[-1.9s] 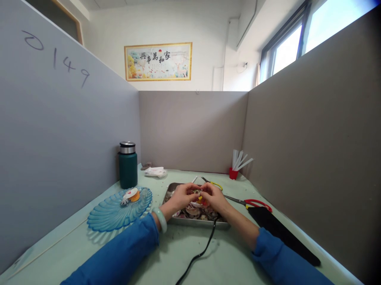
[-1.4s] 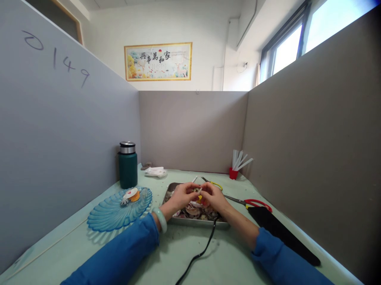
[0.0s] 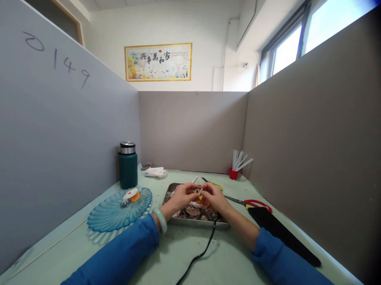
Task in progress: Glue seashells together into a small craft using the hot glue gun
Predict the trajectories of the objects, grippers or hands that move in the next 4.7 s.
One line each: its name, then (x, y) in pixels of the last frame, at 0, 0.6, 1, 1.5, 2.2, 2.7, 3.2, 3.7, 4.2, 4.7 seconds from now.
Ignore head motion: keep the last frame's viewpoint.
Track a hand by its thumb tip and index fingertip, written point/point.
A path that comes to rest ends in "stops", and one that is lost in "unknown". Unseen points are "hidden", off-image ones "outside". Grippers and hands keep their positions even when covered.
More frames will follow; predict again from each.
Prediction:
left hand: (200, 195)/(201, 188) (200, 196)/(201, 188) (199, 195)/(201, 188) (199, 196)/(201, 189) (199, 195)/(201, 188) (200, 193)/(201, 187) (198, 188)/(199, 188) stops
right hand: (201, 191)/(201, 191) (201, 191)/(201, 190) (200, 192)/(201, 190) (200, 193)/(201, 190) (201, 192)/(201, 191) (201, 190)/(201, 191) (200, 190)/(197, 184) (199, 190)/(197, 186) stops

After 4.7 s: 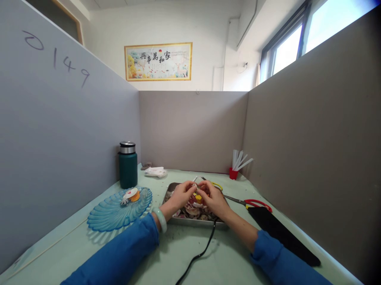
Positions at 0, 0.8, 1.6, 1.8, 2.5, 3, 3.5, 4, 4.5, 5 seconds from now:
right hand: (199, 189)/(198, 187) (198, 189)/(199, 190) (198, 190)/(199, 190) (197, 193)/(198, 189) (198, 195)/(198, 192) (198, 194)/(198, 190) (198, 194)/(198, 191) (197, 196)/(198, 193) stops

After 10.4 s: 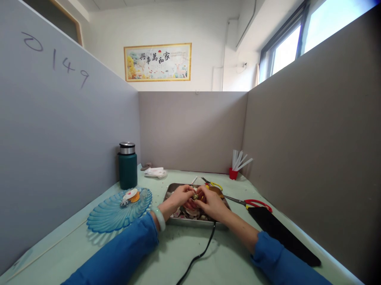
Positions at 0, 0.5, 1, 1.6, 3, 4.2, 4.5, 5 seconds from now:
right hand: (196, 201)/(196, 196) (197, 200)/(196, 194) (198, 196)/(197, 189) stops

